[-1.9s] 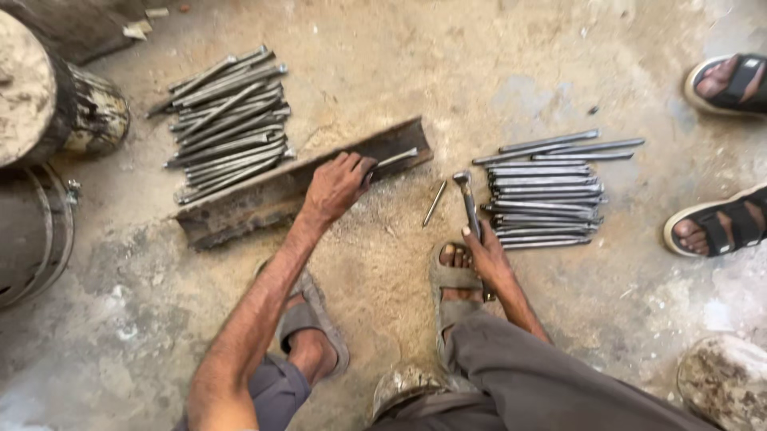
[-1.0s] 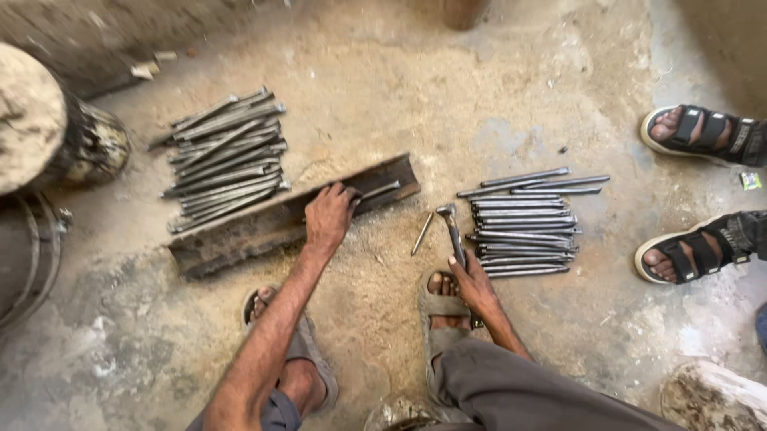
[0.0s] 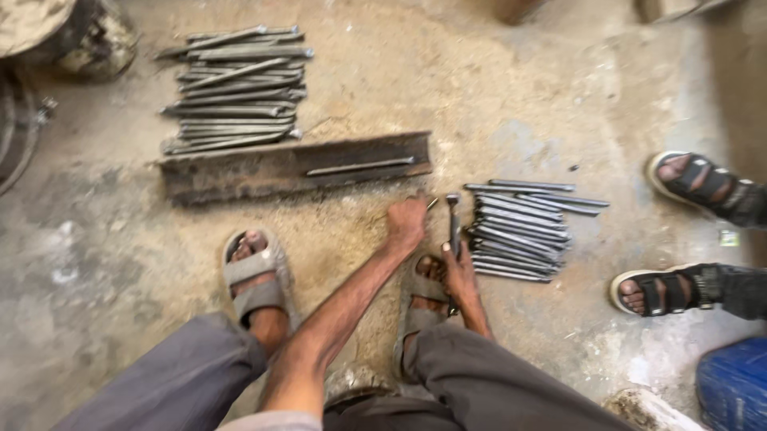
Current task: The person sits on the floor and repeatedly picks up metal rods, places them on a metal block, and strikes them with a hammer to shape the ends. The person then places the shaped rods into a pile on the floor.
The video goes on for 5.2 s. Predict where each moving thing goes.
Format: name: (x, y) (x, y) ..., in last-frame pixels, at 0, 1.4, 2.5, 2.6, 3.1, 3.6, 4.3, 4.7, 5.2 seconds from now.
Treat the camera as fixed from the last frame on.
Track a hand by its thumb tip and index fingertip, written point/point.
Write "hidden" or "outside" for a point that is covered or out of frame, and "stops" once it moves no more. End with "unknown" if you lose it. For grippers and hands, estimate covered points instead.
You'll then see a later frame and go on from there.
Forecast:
short pointed steel punch: (423, 212) (379, 162) (403, 141) (403, 141) (401, 144) (405, 145) (401, 146) (403, 146) (408, 150)
left hand: (419, 214)/(419, 195) (375, 164)/(372, 161) (401, 152)/(394, 125) (402, 152)/(397, 135) (401, 154)/(386, 120) (402, 152)/(391, 120) (405, 155)/(387, 125) (405, 154)/(390, 124) (398, 159)/(400, 125)

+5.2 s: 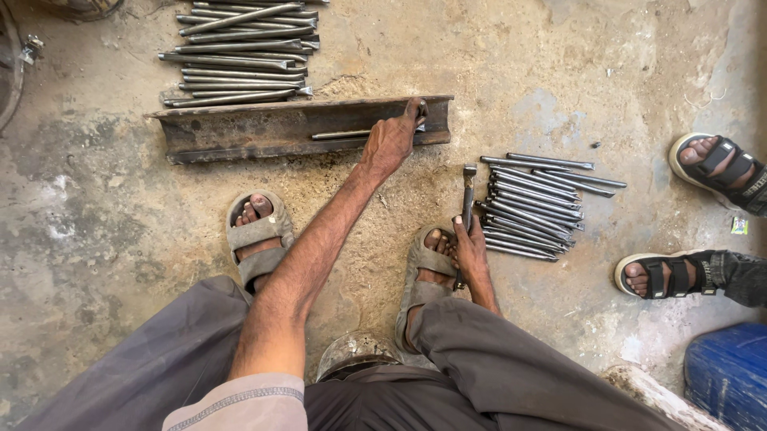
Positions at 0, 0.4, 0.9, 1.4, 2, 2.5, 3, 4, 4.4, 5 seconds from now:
hammer with dark handle: (467, 212) (467, 211) (468, 212) (467, 212) (482, 214) (481, 215) (478, 211) (473, 201) (472, 199) (483, 211)
short pointed steel punch: (422, 111) (415, 108) (411, 108) (418, 114) (420, 111) (420, 111) (421, 112) (419, 100) (420, 95) (427, 97)
left hand: (409, 122)/(414, 83) (409, 118)/(402, 82) (406, 115)/(404, 97) (412, 120)/(413, 84) (408, 121)/(416, 79) (408, 124)/(413, 85) (409, 122)/(413, 88) (413, 104)/(411, 72) (409, 110)/(412, 73) (428, 112)/(422, 82)
right hand: (457, 219)/(456, 223) (457, 218)/(456, 221) (459, 218)/(458, 223) (457, 220)/(461, 225) (479, 225)/(475, 224) (475, 227)/(478, 235) (470, 227)/(482, 225) (463, 219)/(474, 218) (462, 219)/(475, 218) (474, 224)/(496, 213)

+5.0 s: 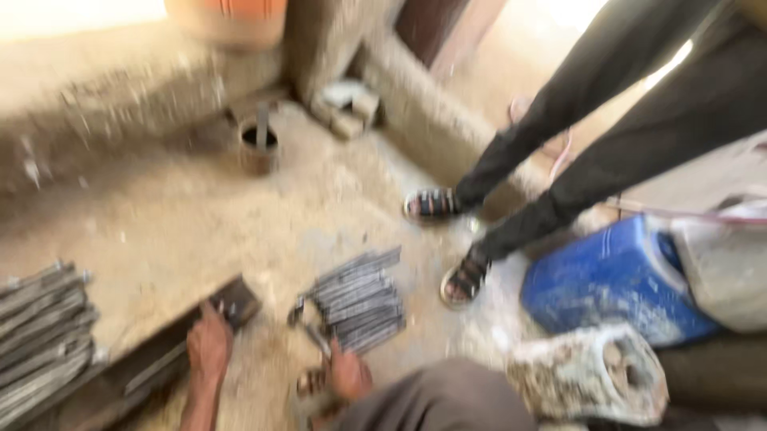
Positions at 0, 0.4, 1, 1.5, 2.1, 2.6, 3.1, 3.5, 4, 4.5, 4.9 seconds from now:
hammer with dark handle: (320, 341) (315, 330) (309, 322) (309, 320) (317, 323) (319, 328) (322, 339) stops
short pointed steel punch: (215, 297) (220, 295) (243, 274) (296, 251) (322, 249) (209, 257) (192, 323) (197, 323) (199, 318) (197, 306) (207, 305)
left hand: (223, 306)/(204, 290) (221, 296)/(206, 289) (250, 277)/(235, 256) (301, 257)/(301, 238) (337, 249)/(332, 236) (215, 253)/(210, 245) (203, 329)/(189, 323) (201, 329)/(190, 323) (191, 327)/(186, 318) (193, 304)/(211, 303) (209, 312)/(202, 303)
right hand: (320, 356)/(331, 335) (318, 347)/(328, 340) (316, 326)/(325, 316) (360, 284)/(369, 274) (359, 288)/(369, 277) (319, 342)/(329, 328) (326, 356)/(336, 343) (327, 363)/(336, 355) stops

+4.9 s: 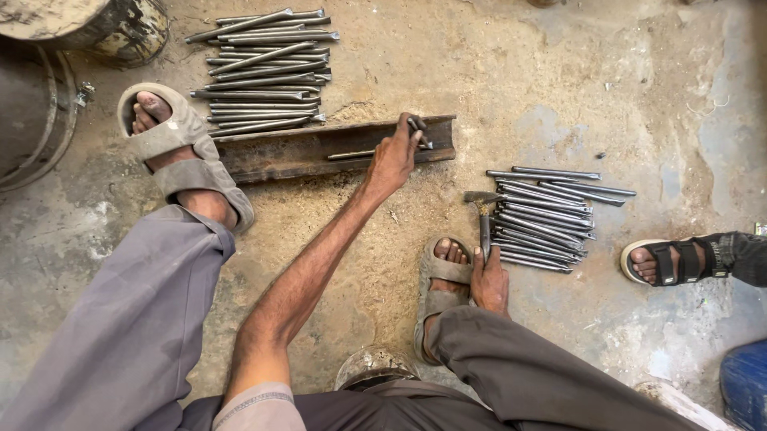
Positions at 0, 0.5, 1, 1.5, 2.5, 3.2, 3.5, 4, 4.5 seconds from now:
hammer with dark handle: (485, 233) (485, 236) (484, 237) (485, 238) (485, 236) (482, 172) (509, 156) (513, 166) (494, 165)
short pointed steel punch: (416, 128) (424, 129) (428, 132) stops
left hand: (414, 136)/(413, 124) (414, 139)/(416, 115) (413, 147)/(415, 117) (413, 146)/(414, 118) (411, 148)/(421, 122) (420, 144)/(431, 115) stops
right hand: (478, 252)/(486, 249) (479, 254)/(488, 253) (479, 254)/(487, 254) (478, 255)/(486, 257) (481, 251)/(486, 257) (485, 193)/(478, 211) (515, 190)/(504, 207) (513, 189)/(501, 185) (503, 189)/(498, 214)

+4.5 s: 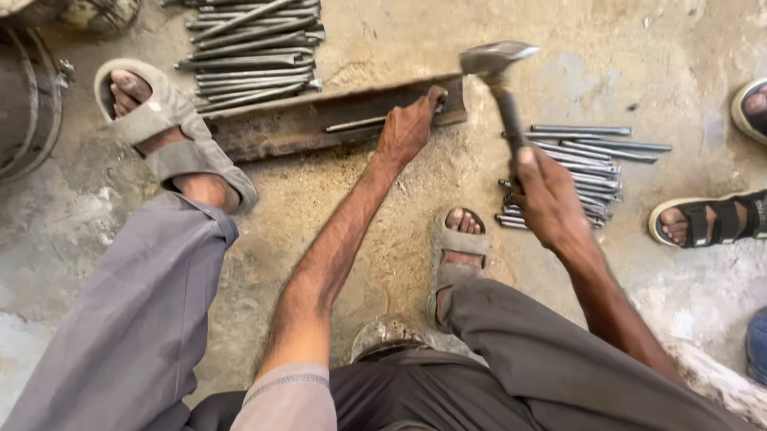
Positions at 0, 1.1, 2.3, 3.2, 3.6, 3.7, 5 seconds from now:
hammer with dark handle: (513, 126) (490, 153) (528, 110) (501, 179) (491, 175) (491, 176) (461, 146)
steel rod with flattened end: (383, 119) (383, 119) (383, 119) (380, 120) (382, 124) (387, 126) (386, 149)
short pointed steel punch: (440, 97) (429, 92) (435, 100) (425, 175) stops
left hand: (423, 102)/(441, 71) (405, 96)/(429, 69) (427, 107)/(436, 82) (396, 134)/(387, 112) (381, 125)/(377, 112) (388, 130)/(381, 121) (388, 156)/(379, 146)
right hand: (522, 154)/(516, 181) (505, 162)/(497, 177) (530, 141)/(517, 176) (509, 193)/(494, 215) (501, 192)/(489, 217) (500, 193)/(488, 217) (475, 164)/(471, 187)

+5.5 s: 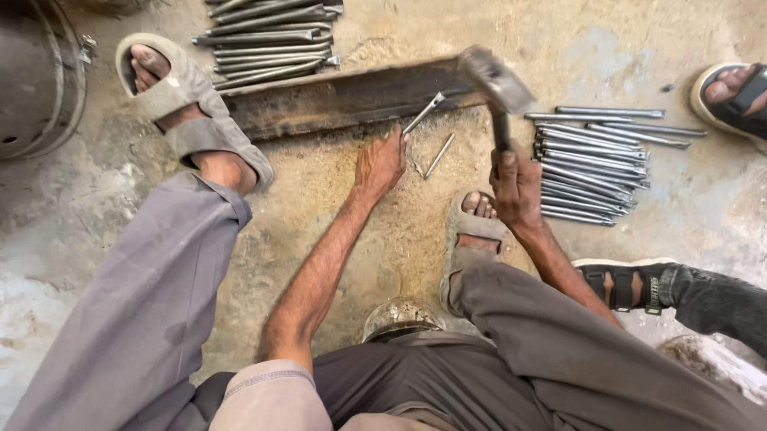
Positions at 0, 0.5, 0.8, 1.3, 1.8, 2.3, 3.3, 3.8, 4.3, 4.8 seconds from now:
hammer with dark handle: (502, 138) (478, 145) (508, 128) (486, 135) (486, 144) (484, 148) (483, 141) (470, 138) stops
right hand: (503, 157)/(490, 172) (490, 159)/(487, 166) (516, 152)/(501, 176) (497, 156)/(486, 179) (496, 162)/(485, 186) (494, 164)/(484, 189) (492, 158)/(487, 179) (480, 150)/(480, 168) (480, 144)/(478, 160) (480, 151)/(478, 165)

